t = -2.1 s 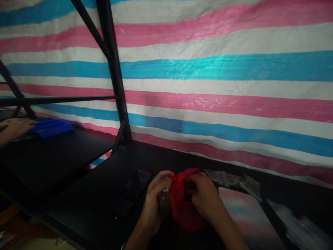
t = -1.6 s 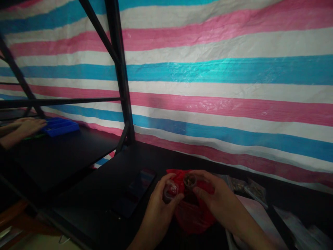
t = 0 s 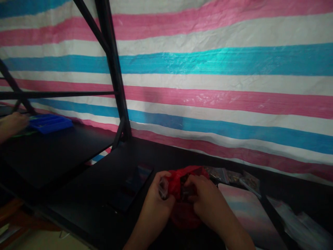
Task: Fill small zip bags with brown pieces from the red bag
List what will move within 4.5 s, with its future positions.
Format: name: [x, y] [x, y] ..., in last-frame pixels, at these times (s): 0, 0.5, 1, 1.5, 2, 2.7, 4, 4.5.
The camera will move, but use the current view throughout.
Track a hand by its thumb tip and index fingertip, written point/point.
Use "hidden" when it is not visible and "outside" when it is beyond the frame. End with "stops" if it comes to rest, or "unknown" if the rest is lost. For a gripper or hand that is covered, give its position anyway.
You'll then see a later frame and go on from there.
small clear plastic cup: [189, 190] [184, 185] [170, 185] [189, 188] [186, 185] [184, 185] [192, 185] [195, 182]
small clear zip bag: [164, 189] [157, 185] [165, 191] [163, 188] [164, 185] [173, 190] [183, 192] [183, 191]
left hand: [173, 198]/[173, 177] [170, 192]/[166, 173] [179, 186]/[174, 172] [170, 191]/[170, 172] [173, 193]/[170, 170] [182, 187]/[178, 173] [191, 187]/[180, 167] [187, 185]/[181, 170]
right hand: [196, 200]/[185, 191] [188, 191]/[183, 183] [182, 186]/[166, 184] [199, 189]/[186, 184] [194, 190]/[185, 184] [189, 191]/[182, 181] [202, 193]/[187, 184] [195, 189]/[187, 173]

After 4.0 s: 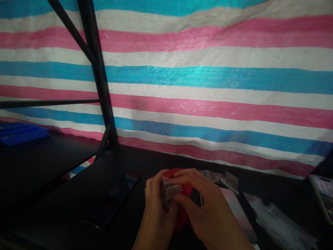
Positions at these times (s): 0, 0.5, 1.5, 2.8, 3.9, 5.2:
small clear plastic cup: [173, 188] [178, 186] [179, 191] hidden hidden [176, 198]
small clear zip bag: [166, 197] [168, 196] [164, 186] [169, 200] [219, 199] [236, 215]
left hand: [174, 191]/[165, 172] [172, 190]/[167, 175] [168, 185]/[161, 165] unknown
right hand: [182, 195]/[167, 188] [178, 193]/[171, 178] [172, 194]/[168, 191] [173, 178]/[170, 178] [224, 182]/[224, 195] [243, 187]/[237, 189]

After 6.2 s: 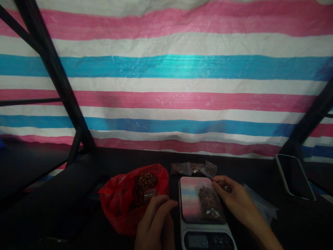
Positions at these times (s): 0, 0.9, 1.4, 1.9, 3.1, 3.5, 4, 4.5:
small clear zip bag: [209, 202] [148, 188] [150, 192] [146, 194] [195, 195] stops
right hand: [213, 181]/[211, 181] [141, 174]/[142, 173] [135, 177]/[137, 182] [137, 181]/[136, 185] [208, 178]/[206, 177] [217, 175]/[214, 175] [212, 177]/[208, 179] [210, 178]/[206, 178]

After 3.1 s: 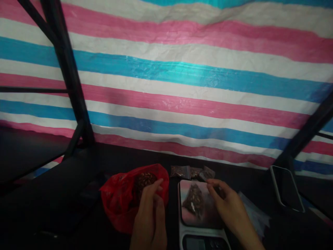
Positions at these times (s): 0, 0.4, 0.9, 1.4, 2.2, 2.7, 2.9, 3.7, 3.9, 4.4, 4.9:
small clear zip bag: [195, 199] [196, 200] [196, 200] [196, 200] [192, 190] [153, 191] [145, 191] [138, 191] [149, 187] [197, 201] [198, 202]
left hand: [157, 195]/[162, 182] [163, 200]/[167, 192] [165, 202]/[169, 194] [164, 200]/[168, 193] [173, 200]/[175, 187] [147, 190]/[148, 186] [141, 189]/[145, 188] [130, 195]/[137, 180] [140, 195]/[147, 177] [159, 200]/[164, 189] [165, 202]/[169, 196]
right hand: [209, 184]/[206, 182] [217, 181]/[213, 181] [212, 183]/[207, 184] [210, 183]/[206, 183] [198, 175]/[196, 179] [150, 169]/[152, 168] [143, 172]/[147, 172] [143, 176]/[146, 174] [156, 175]/[158, 172] [209, 186]/[207, 186] [219, 182]/[216, 185]

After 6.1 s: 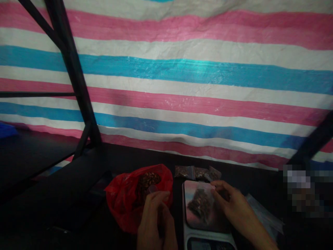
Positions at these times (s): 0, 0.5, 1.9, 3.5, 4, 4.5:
small clear zip bag: [201, 203] [171, 198] [153, 202] [190, 171] stops
small clear zip bag: hidden hidden hidden [236, 201] [238, 203] [201, 229]
left hand: [162, 203]/[168, 197] [171, 191]/[176, 188] [140, 193]/[149, 191] [126, 212]/[135, 207] unknown
right hand: [211, 186]/[209, 186] [179, 186]/[178, 177] [149, 185]/[148, 171] [237, 196]/[237, 197] [243, 193]/[238, 195] [214, 210]/[210, 202]

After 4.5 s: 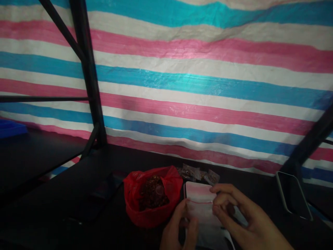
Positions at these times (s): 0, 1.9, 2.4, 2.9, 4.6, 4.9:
small clear plastic cup: [159, 190] [159, 190] [159, 190] [164, 189] hidden [158, 176]
small clear zip bag: [202, 221] [159, 212] [144, 213] hidden [136, 186] [142, 187]
left hand: [190, 210]/[192, 201] [169, 219]/[168, 193] unknown
right hand: [213, 203]/[209, 197] [164, 221]/[161, 219] [155, 206]/[154, 209] [167, 195]/[160, 189] unknown

